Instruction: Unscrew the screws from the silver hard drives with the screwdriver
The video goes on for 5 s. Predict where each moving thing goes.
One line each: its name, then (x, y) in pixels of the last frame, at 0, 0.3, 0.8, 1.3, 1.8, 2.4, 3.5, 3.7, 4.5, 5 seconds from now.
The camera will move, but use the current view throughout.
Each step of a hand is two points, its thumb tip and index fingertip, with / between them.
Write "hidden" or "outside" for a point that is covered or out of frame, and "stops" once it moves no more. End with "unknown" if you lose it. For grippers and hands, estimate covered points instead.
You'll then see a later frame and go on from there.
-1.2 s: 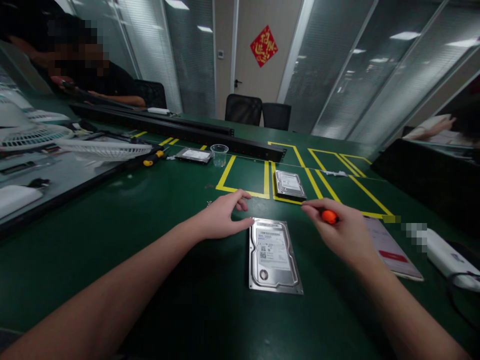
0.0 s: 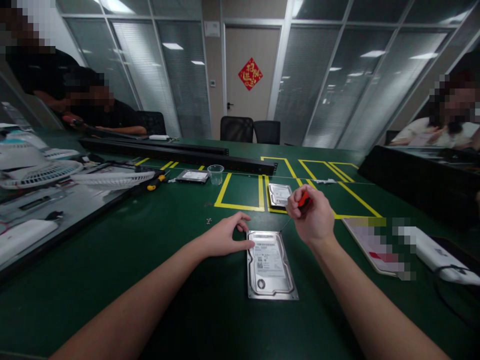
orange and black screwdriver: (302, 202) (300, 200) (295, 199) (292, 205) (293, 205) (295, 206) (297, 206) (299, 208) (302, 205) (302, 205)
right hand: (305, 186)/(301, 200) (304, 184)/(298, 198) (301, 184)/(291, 188) (295, 188)/(300, 194) (294, 189)/(298, 194) (299, 189)/(299, 198) (304, 190)/(297, 199) (301, 190)/(304, 196) (314, 187)/(297, 198) (312, 186)/(302, 195)

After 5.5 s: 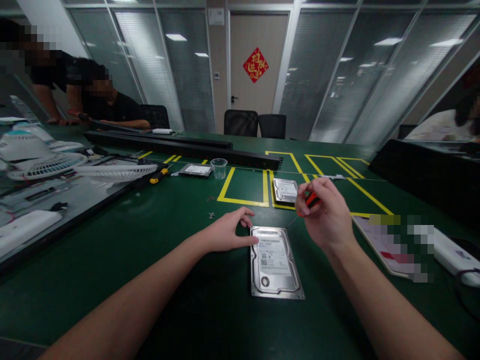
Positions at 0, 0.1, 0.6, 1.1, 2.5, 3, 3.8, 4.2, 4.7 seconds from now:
right hand: (313, 183)/(313, 191) (325, 180)/(310, 192) (314, 184)/(316, 191) (310, 184)/(315, 193) (325, 178)/(313, 189) (317, 182)/(316, 189) (325, 182)/(309, 190) stops

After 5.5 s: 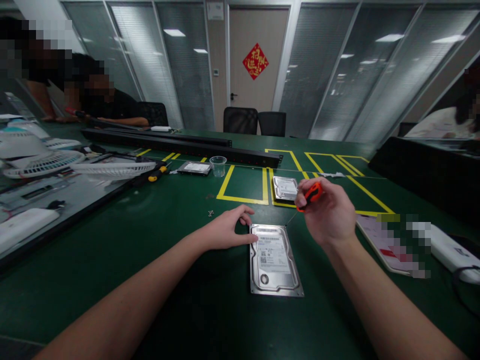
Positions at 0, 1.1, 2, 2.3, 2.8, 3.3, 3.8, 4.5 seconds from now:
orange and black screwdriver: (308, 196) (312, 195) (315, 201) (329, 199) (281, 280) (277, 281) (279, 268) (279, 268)
silver hard drive: (274, 259) (274, 259) (274, 259) (274, 259) (272, 256) (271, 256) (271, 247) (271, 247)
left hand: (259, 241)/(255, 217) (259, 240)/(255, 216) (259, 241)/(256, 217) (235, 204)/(234, 199) (217, 211)/(211, 212) (216, 211)/(214, 213) (244, 223)/(244, 225) (247, 242)/(255, 248)
right hand: (324, 179)/(311, 188) (325, 181)/(312, 191) (323, 177)/(315, 200) (332, 173)/(328, 197) (261, 305)/(266, 275) (262, 300)/(256, 270) (262, 286)/(257, 256) (265, 287)/(260, 261)

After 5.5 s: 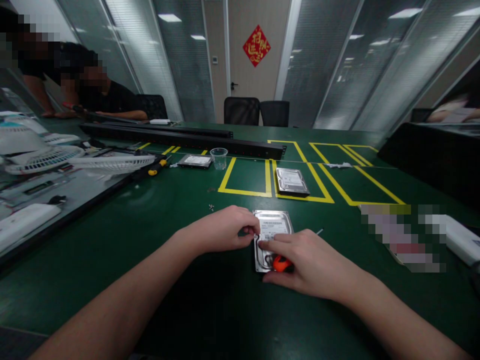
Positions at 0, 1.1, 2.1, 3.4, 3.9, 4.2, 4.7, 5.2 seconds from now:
orange and black screwdriver: (282, 263) (286, 262) (279, 202) (264, 201) (269, 197) stops
left hand: (250, 238)/(256, 240) (257, 233)/(254, 236) (251, 246)/(261, 227) (252, 237)/(255, 223) (249, 244)/(257, 227) (250, 245)/(256, 230) (251, 245)/(258, 229) (252, 245)/(260, 227)
right hand: (268, 278)/(267, 257) (269, 280)/(266, 254) (292, 176)/(279, 203) (274, 185)/(267, 190) (281, 183)/(265, 186) stops

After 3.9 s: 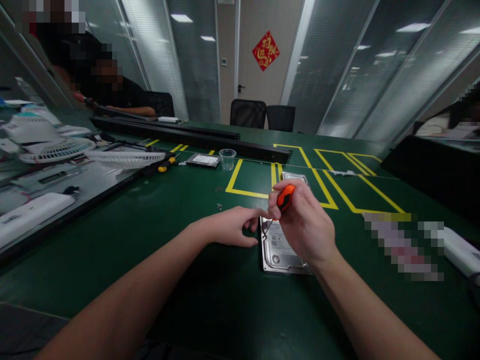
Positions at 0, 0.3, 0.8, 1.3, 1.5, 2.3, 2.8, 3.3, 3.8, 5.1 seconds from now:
right hand: (295, 187)/(280, 189) (296, 187)/(281, 190) (296, 185)/(282, 189) (299, 185)/(279, 188) (297, 186)/(277, 190) (293, 186)/(279, 193) (292, 187)/(279, 195) (296, 187)/(279, 195) (298, 186)/(274, 195) (283, 195)/(289, 200)

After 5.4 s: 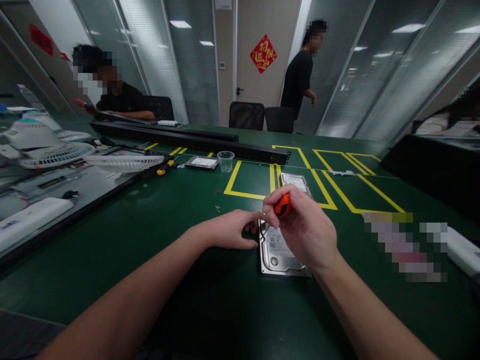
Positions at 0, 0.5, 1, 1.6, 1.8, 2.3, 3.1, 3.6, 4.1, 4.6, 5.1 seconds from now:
right hand: (292, 189)/(273, 204) (298, 187)/(274, 202) (296, 187)/(275, 196) (295, 189)/(273, 201) (280, 198)/(278, 204) (288, 192)/(272, 200) (280, 198)/(279, 195) (280, 196)/(279, 197) stops

